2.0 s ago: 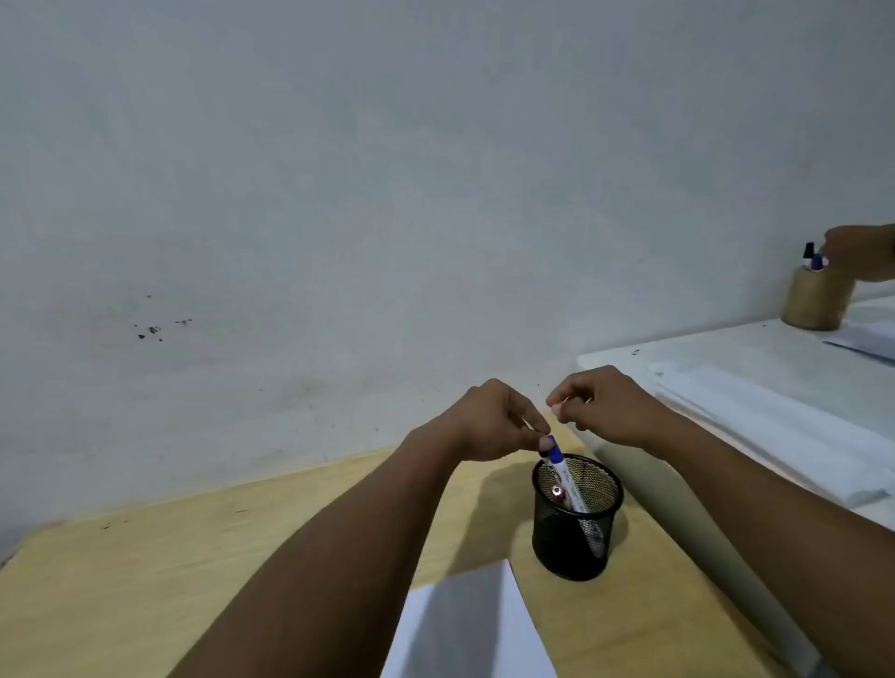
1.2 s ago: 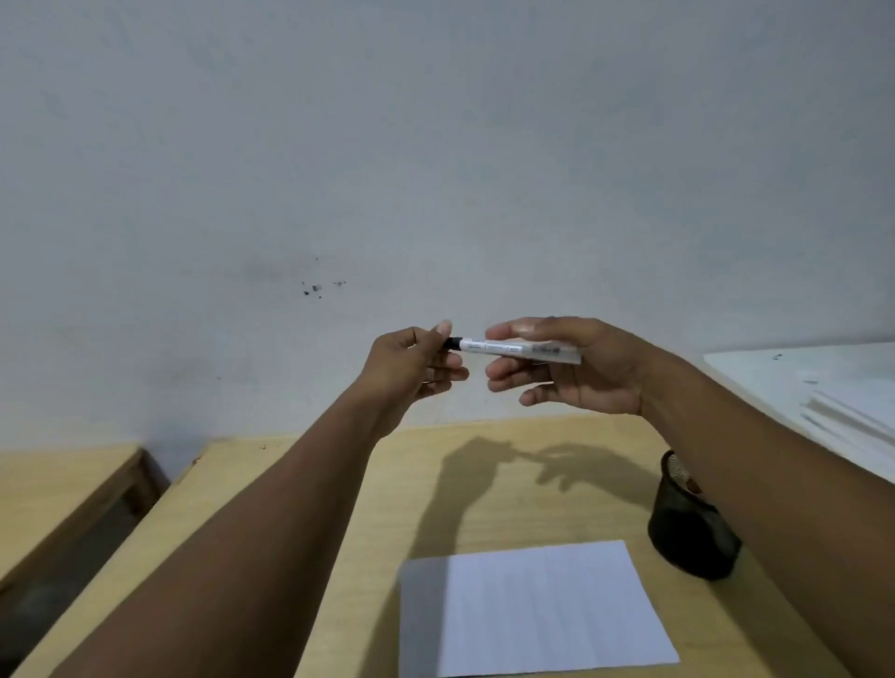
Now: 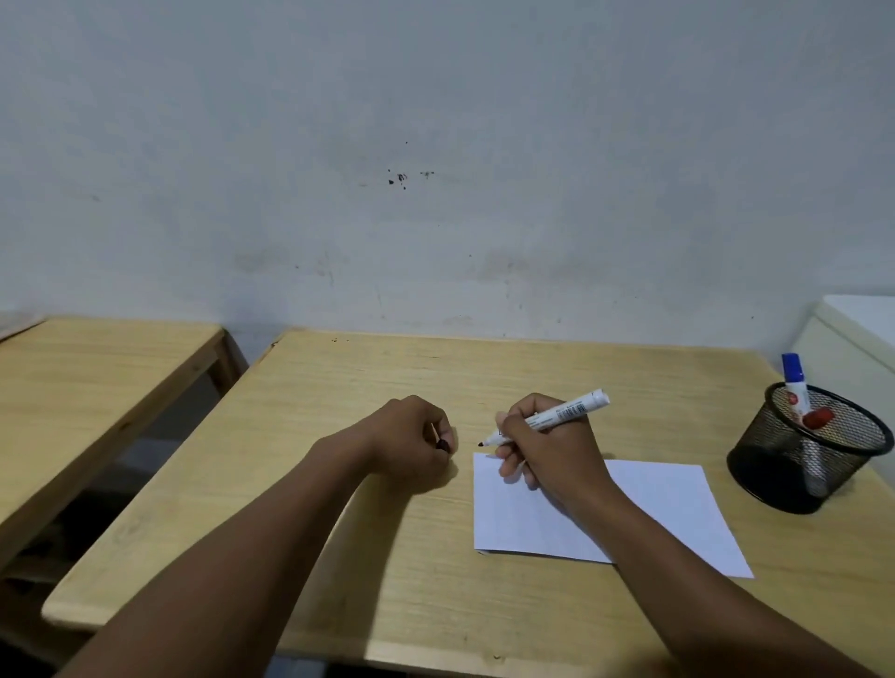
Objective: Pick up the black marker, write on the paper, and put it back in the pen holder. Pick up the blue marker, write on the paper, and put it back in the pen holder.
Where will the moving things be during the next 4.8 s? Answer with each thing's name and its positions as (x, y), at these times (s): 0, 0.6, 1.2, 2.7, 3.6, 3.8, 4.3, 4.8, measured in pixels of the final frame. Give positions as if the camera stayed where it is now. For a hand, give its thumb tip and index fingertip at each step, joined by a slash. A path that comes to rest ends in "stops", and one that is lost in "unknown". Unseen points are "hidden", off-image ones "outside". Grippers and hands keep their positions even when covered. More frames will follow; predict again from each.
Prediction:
black marker: (548, 417) (534, 435) (568, 403) (843, 276) (815, 415) stops
blue marker: (801, 412) (801, 412) (801, 412) (801, 412) (801, 412) (809, 408) (619, 255) (522, 303)
left hand: (446, 460)/(451, 452) (490, 503)/(463, 441) (474, 477)/(456, 448) (748, 260)/(738, 275) (771, 349)/(786, 347) (794, 361)/(782, 367) (574, 233)/(585, 245) (445, 304)/(435, 334)
right hand: (497, 415)/(509, 432) (485, 440)/(500, 451) (519, 394)/(523, 405) (819, 256)/(796, 273) (819, 314)/(815, 343) (817, 311)/(811, 338) (636, 256)/(636, 267) (496, 295)/(498, 302)

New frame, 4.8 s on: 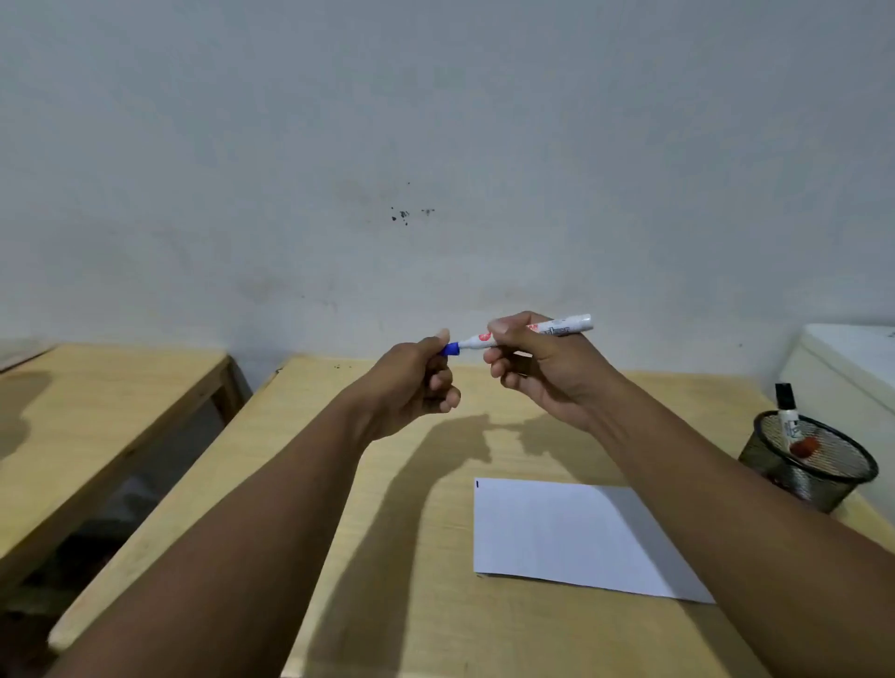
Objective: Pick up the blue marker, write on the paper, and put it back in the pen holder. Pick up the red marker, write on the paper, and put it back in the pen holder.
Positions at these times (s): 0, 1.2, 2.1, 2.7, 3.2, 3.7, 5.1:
blue marker: (517, 335) (531, 465) (740, 289) (792, 313) (806, 417) (794, 451) (794, 451)
red marker: (804, 449) (804, 449) (804, 449) (804, 449) (804, 449) hidden (575, 371)
left hand: (445, 335)/(435, 365) (488, 519)/(444, 484) (601, 301)/(603, 312) (705, 308)/(701, 323) (790, 370)/(774, 369) (818, 446)/(814, 410) (440, 405)/(421, 435)
right hand: (493, 328)/(495, 335) (482, 472)/(498, 484) (703, 287)/(690, 297) (763, 285)/(739, 313) outside/(869, 342) (875, 328)/(844, 366) (549, 368)/(530, 367)

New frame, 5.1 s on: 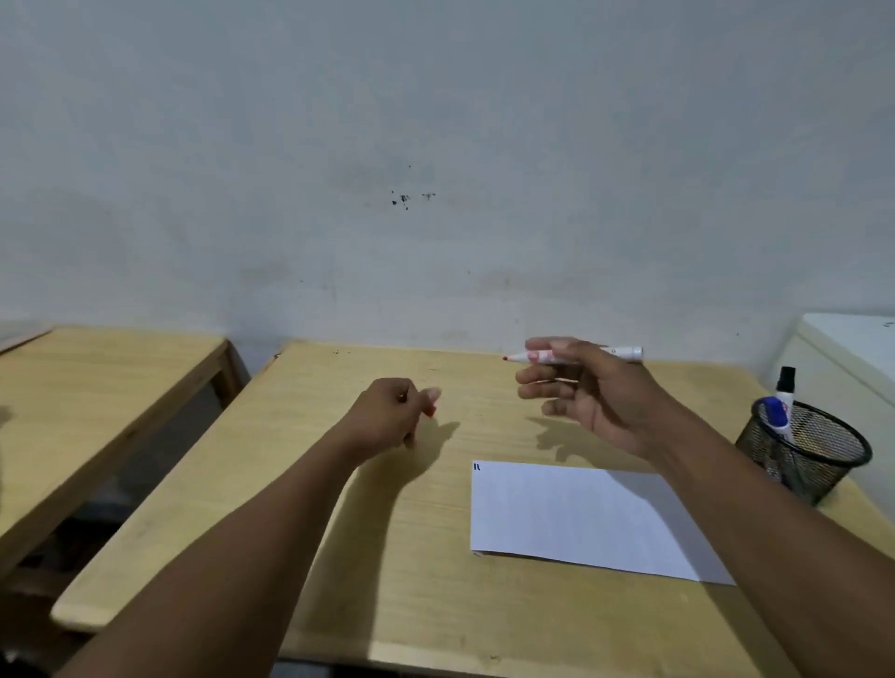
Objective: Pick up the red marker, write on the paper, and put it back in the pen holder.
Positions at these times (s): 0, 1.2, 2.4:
red marker: (573, 355) (541, 439) (839, 332)
left hand: (439, 388)/(420, 417) (473, 477)/(451, 451) (747, 332)/(730, 338)
right hand: (547, 352)/(528, 351) (502, 451)/(504, 456) (791, 316)/(775, 334)

